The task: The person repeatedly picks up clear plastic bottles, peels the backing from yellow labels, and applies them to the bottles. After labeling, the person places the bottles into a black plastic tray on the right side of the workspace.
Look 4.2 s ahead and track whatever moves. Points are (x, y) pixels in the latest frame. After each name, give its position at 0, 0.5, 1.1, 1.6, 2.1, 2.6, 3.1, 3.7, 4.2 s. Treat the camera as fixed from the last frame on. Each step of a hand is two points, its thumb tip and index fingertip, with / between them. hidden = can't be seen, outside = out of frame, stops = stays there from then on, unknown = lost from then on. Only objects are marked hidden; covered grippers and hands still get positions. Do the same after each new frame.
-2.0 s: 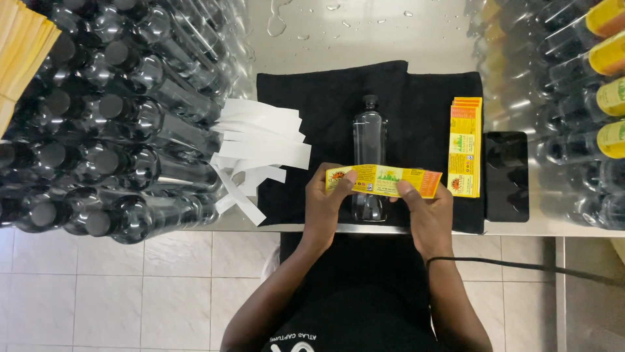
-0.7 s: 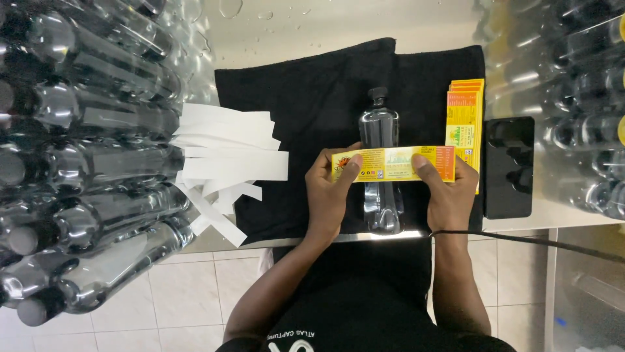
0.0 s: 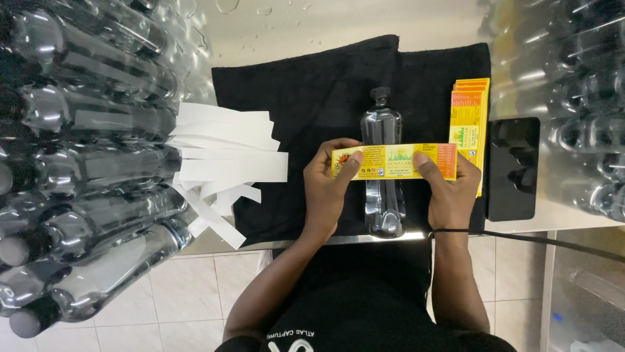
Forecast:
clear plastic bottle with black cap: (383, 163) (383, 163) (383, 163) (383, 163) (383, 163) (383, 163) (398, 196) (395, 223) (363, 232)
yellow label: (394, 161) (394, 161) (394, 161) (393, 161) (394, 160) (389, 157) (398, 201) (394, 246) (357, 247)
left hand: (363, 159)/(355, 149) (364, 158)/(356, 147) (365, 159)/(355, 148) (365, 159)/(356, 148) (366, 157)/(356, 154) (366, 155)/(360, 148) (379, 197)/(367, 186) (353, 274)/(368, 224) (290, 218)/(341, 173)
right hand: (421, 154)/(426, 164) (421, 155)/(424, 162) (421, 154)/(424, 162) (420, 154)/(424, 162) (420, 153)/(423, 159) (402, 156)/(411, 151) (368, 225)/(379, 199) (373, 231)/(422, 212) (361, 241)/(441, 221)

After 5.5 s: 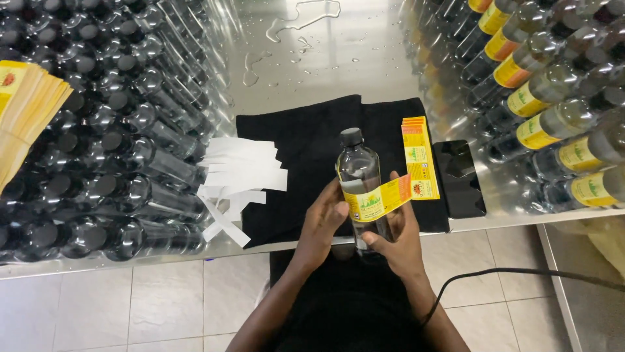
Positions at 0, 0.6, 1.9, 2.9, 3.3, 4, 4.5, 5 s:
clear plastic bottle with black cap: (362, 196) (342, 196) (347, 197) (361, 188) (376, 183) (562, 208) (561, 174) (550, 164)
yellow label: (368, 204) (349, 212) (349, 204) (362, 191) (376, 183) (549, 207) (551, 175) (546, 165)
left hand: (347, 205)/(347, 171) (361, 218)/(344, 174) (378, 203)/(346, 172) (358, 193)/(338, 165) (334, 191)/(356, 171) (334, 199)/(341, 196) (329, 194)/(336, 194) (309, 192)/(315, 189)
right hand: (361, 239)/(395, 177) (366, 246)/(356, 200) (353, 242)/(372, 207) (378, 223)/(378, 202) (420, 212)/(363, 212) (507, 207)/(552, 200) (512, 186)/(552, 193) (513, 177)/(563, 184)

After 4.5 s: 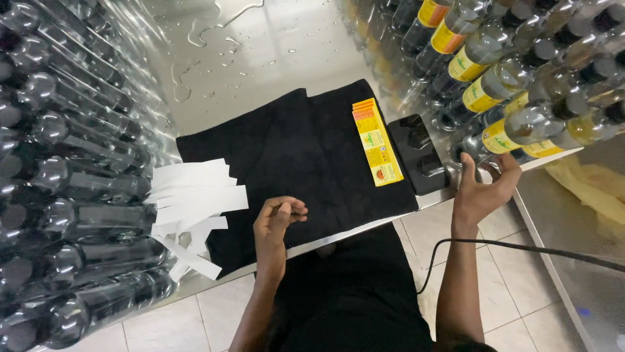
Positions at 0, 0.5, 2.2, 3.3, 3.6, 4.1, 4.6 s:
clear plastic bottle with black cap: (508, 134) (495, 126) stops
yellow label: (378, 147) (378, 147) (378, 147) (373, 147) (341, 179) (337, 189) (342, 212)
white label backing strip: hidden hidden hidden hidden (331, 191) (320, 203) (325, 223)
left hand: (288, 205)/(297, 201) (267, 207)/(274, 202) unknown
right hand: (467, 152)/(503, 153) (466, 144)/(512, 143) (334, 199)/(336, 190) (385, 180)/(379, 171) (385, 186)/(393, 174) (326, 206)/(329, 187) (335, 211)/(338, 196)

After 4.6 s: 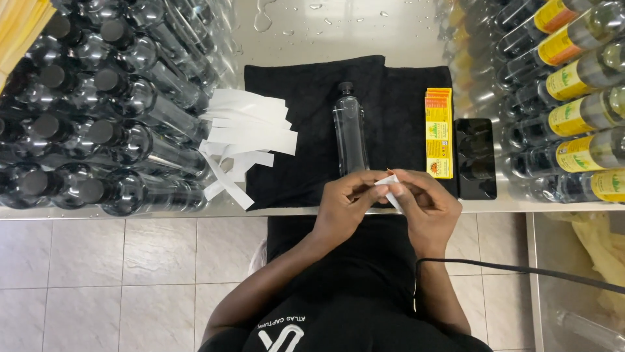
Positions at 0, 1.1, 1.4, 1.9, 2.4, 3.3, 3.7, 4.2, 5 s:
yellow label: (391, 190) (382, 198) (392, 207) (386, 203) (363, 196) (419, 136) (381, 129) (370, 170) (370, 161)
white label backing strip: (391, 190) (378, 202) (385, 211) (369, 207) (347, 197) (257, 126) stops
left hand: (389, 185)/(389, 171) (372, 178)/(377, 169) (389, 195)/(396, 173) (387, 220)/(382, 199) (369, 206)/(383, 194) (375, 168)/(374, 141) (375, 158)/(367, 126) (363, 165)/(363, 140) (341, 166)/(339, 161)
right hand: (392, 184)/(399, 172) (404, 204)/(405, 209) (422, 208)/(419, 197) (412, 212)/(405, 213) (371, 212)/(367, 209) (470, 140)/(460, 124) (456, 153)/(415, 111) (406, 165)/(399, 149) (390, 158)/(392, 156)

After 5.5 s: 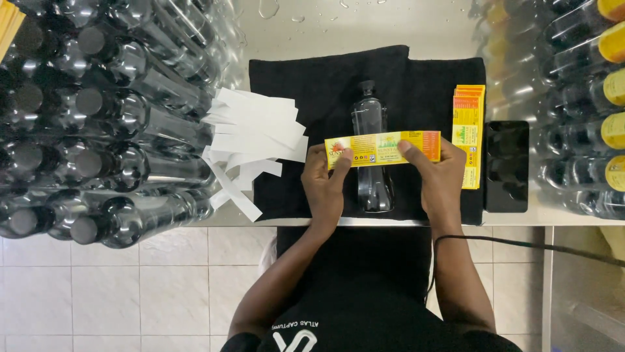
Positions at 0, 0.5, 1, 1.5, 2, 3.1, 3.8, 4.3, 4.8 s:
clear plastic bottle with black cap: (372, 148) (372, 148) (372, 148) (372, 148) (372, 148) (407, 159) (355, 196) (355, 209) (361, 200)
yellow label: (383, 149) (381, 141) (381, 141) (381, 141) (381, 140) (407, 176) (355, 210) (355, 224) (366, 221)
left hand: (354, 153)/(349, 152) (351, 145)/(348, 140) (352, 144)/(346, 138) (352, 144)/(347, 139) (357, 143)/(350, 145) (350, 181)/(333, 149) (322, 188)/(346, 151) (319, 187)/(362, 170) (335, 196)/(390, 180)
right hand: (402, 145)/(410, 146) (399, 137)/(406, 139) (399, 137)/(406, 137) (400, 137)/(404, 138) (395, 137)/(401, 134) (378, 210)/(400, 180) (366, 211)/(399, 187) (361, 236)/(396, 201) (359, 232)/(400, 204)

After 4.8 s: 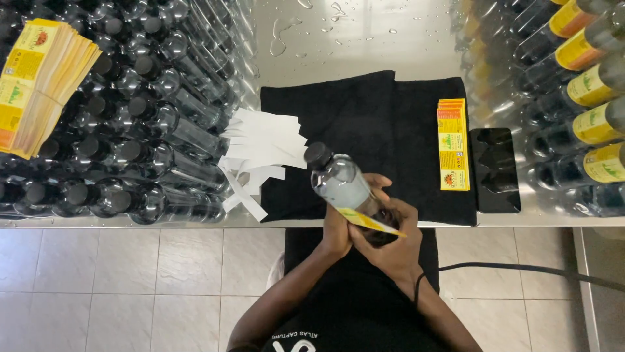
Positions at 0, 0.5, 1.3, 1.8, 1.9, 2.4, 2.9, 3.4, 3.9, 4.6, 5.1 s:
clear plastic bottle with black cap: (352, 194) (363, 176) (363, 176) (361, 179) (359, 175) (365, 178) (360, 179) (365, 180) (489, 215) (619, 206) outside
yellow label: (357, 215) (371, 186) (370, 185) (365, 186) (363, 180) (369, 182) (368, 183) (369, 180) (477, 226) (601, 208) (618, 207)
left hand: (326, 187)/(377, 176) (385, 193)/(361, 144) (384, 187)/(366, 153) (394, 190)/(364, 156) (383, 179)/(359, 153) (396, 183)/(363, 156) (373, 160)/(332, 143) (391, 167)/(365, 153) (343, 182)/(347, 146) (344, 181)/(344, 165) (354, 184)/(352, 168)
right hand: (354, 229)/(391, 202) (358, 224)/(395, 196) (368, 212)/(402, 191) (375, 207)/(400, 191) (375, 206)/(397, 190) (389, 199)/(401, 194) (387, 199)/(394, 194) (392, 196)/(397, 193) (448, 236)/(490, 216) (562, 205)/(601, 210) (568, 200)/(619, 218)

